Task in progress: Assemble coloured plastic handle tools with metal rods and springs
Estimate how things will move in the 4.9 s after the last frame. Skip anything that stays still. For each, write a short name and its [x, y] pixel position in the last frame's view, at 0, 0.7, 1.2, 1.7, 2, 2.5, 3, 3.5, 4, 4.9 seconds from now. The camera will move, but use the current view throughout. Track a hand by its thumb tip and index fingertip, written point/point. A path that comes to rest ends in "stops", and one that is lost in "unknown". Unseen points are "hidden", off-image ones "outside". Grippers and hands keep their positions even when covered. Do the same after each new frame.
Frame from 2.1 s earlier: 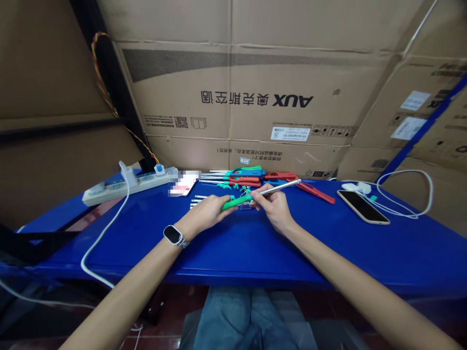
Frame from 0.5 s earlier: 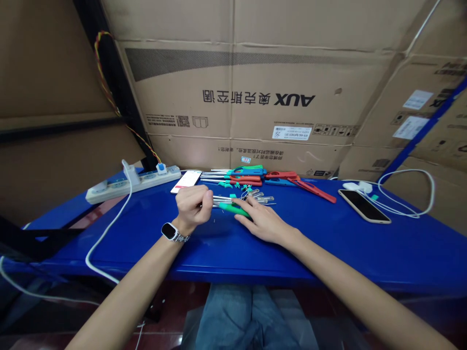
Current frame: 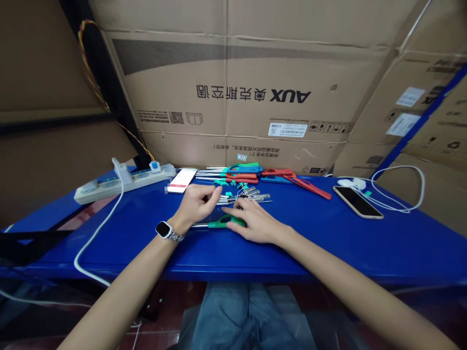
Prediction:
green long-neck lighter: [218, 225] [218, 224] [218, 224] [218, 224] [218, 224] [218, 224] [218, 224] [228, 223] [233, 217] [234, 216]
small purple-handled screwdriver: hidden [240, 198] [234, 186] [231, 195] [229, 196] [250, 185] [250, 188] [261, 187] [259, 191] [255, 194]
left hand: [222, 189]/[208, 207] [227, 192]/[221, 203] [234, 198]/[233, 205] [220, 190]/[217, 200] [221, 190]/[217, 200] [235, 211]/[232, 205] [232, 203]/[231, 206] [249, 213]/[245, 201] [249, 222]/[246, 216] [247, 220]/[244, 217]
right hand: [228, 223]/[222, 212] [239, 199]/[239, 199] [232, 179]/[234, 178] [224, 194]/[227, 195] [223, 195]/[226, 196] [250, 181]/[252, 183] [249, 181]/[250, 184] [261, 173]/[260, 179] [255, 181]/[255, 186] [249, 186]/[251, 191]

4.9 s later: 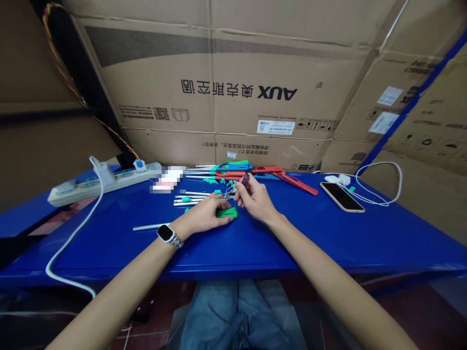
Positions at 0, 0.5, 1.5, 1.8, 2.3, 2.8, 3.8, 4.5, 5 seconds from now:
green long-neck lighter: [219, 215] [204, 218] [204, 218] [204, 218] [204, 218] [204, 218] [214, 214] stops
left hand: [235, 218]/[232, 215] [234, 202]/[233, 197] [238, 177]/[243, 178] [244, 173]/[237, 175] [240, 176]/[243, 170] [239, 175]/[242, 175] [236, 219]/[233, 212] stops
right hand: [235, 184]/[237, 189] [228, 189]/[232, 194] [235, 183]/[229, 186] [227, 186]/[236, 184] [232, 184]/[238, 185] [236, 179]/[232, 176] [228, 172]/[245, 174] [237, 170]/[236, 174] [233, 170]/[238, 173]

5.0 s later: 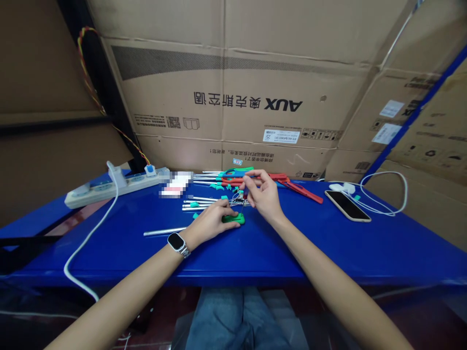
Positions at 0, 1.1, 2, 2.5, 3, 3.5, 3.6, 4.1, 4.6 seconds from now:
green long-neck lighter: [224, 220] [224, 220] [226, 220] [225, 220] [225, 220] [225, 219] [225, 219] [224, 221] [214, 225]
small purple-handled screwdriver: [244, 196] [244, 195] [246, 196] [244, 196] [244, 194] [244, 194] [244, 194] [251, 190] hidden
left hand: [243, 225]/[241, 218] [243, 224]/[240, 218] [245, 225]/[241, 218] [245, 224]/[241, 218] [243, 224]/[240, 218] [242, 224]/[240, 217] [243, 224]/[240, 217] [242, 226]/[240, 215] [225, 230]/[225, 222]
right hand: [244, 177]/[247, 180] [240, 178]/[249, 181] [245, 182]/[242, 187] [240, 181]/[245, 187] [238, 188]/[237, 185] [239, 191]/[247, 191] [239, 190]/[249, 190] [249, 182]/[249, 182] [245, 209]/[242, 207]

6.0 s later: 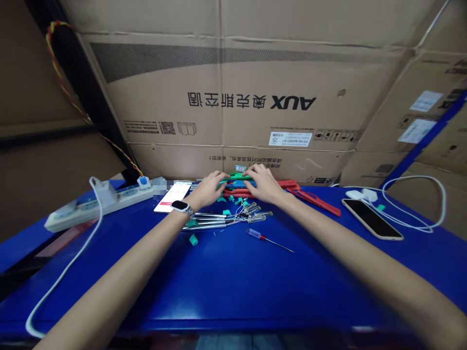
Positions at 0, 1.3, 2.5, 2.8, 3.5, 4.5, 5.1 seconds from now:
red plastic handle half-shell: hidden [277, 178] [230, 257] [235, 262] [236, 261] [233, 260] [233, 260]
red plastic handle half-shell: hidden [280, 175] [231, 248] [231, 232] [248, 214] [230, 214] [230, 214]
left hand: [225, 183]/[230, 179] [270, 178]/[269, 179] [224, 238]/[223, 243] [211, 220]/[204, 234] [217, 244]/[204, 259] [206, 247]/[208, 250] [223, 220]/[224, 223]
right hand: [245, 182]/[242, 178] [282, 181]/[275, 177] [242, 241]/[230, 233] [248, 235]/[256, 233] [258, 211]/[262, 219] [226, 237]/[228, 237] [250, 218]/[247, 219]

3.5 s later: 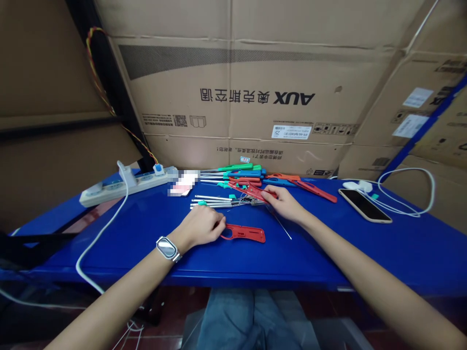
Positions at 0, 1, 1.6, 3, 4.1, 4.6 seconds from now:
red plastic handle half-shell: [252, 193] [237, 190] stops
metal rod with wires and clear gas tank: hidden hidden hidden hidden [233, 177] [238, 200]
left hand: [224, 219]/[213, 232] [215, 221]/[216, 225] [229, 201]/[230, 205] [230, 195]/[229, 196] [230, 180]/[237, 174] [230, 196]/[227, 201]
right hand: [260, 193]/[264, 201] [232, 214]/[234, 215] [253, 202]/[251, 202] [246, 179]/[247, 180] [241, 194]/[239, 194] [255, 200]/[252, 200]

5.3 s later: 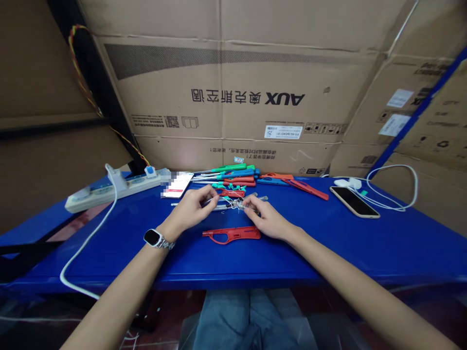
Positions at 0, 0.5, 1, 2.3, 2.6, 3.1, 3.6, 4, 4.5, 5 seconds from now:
metal rod with wires and clear gas tank: [230, 203] [229, 208] [224, 220] [231, 226] [230, 219] [230, 224] [234, 224] [235, 224] [234, 228] [227, 232]
left hand: [218, 198]/[214, 203] [219, 206]/[215, 211] [220, 220]/[215, 226] [232, 243]/[235, 241] [232, 240]/[230, 241] [227, 229]/[225, 227] [232, 239]/[239, 240] [238, 223]/[236, 226] [231, 235]/[237, 225] [227, 243]/[228, 238]
right hand: [244, 210]/[242, 210] [241, 217]/[245, 217] [234, 229]/[246, 229] [240, 233]/[245, 232] [240, 224]/[240, 221] [247, 229]/[243, 225] [246, 226]/[240, 223] [246, 226]/[239, 222] [245, 231]/[240, 228] [243, 231]/[238, 229]

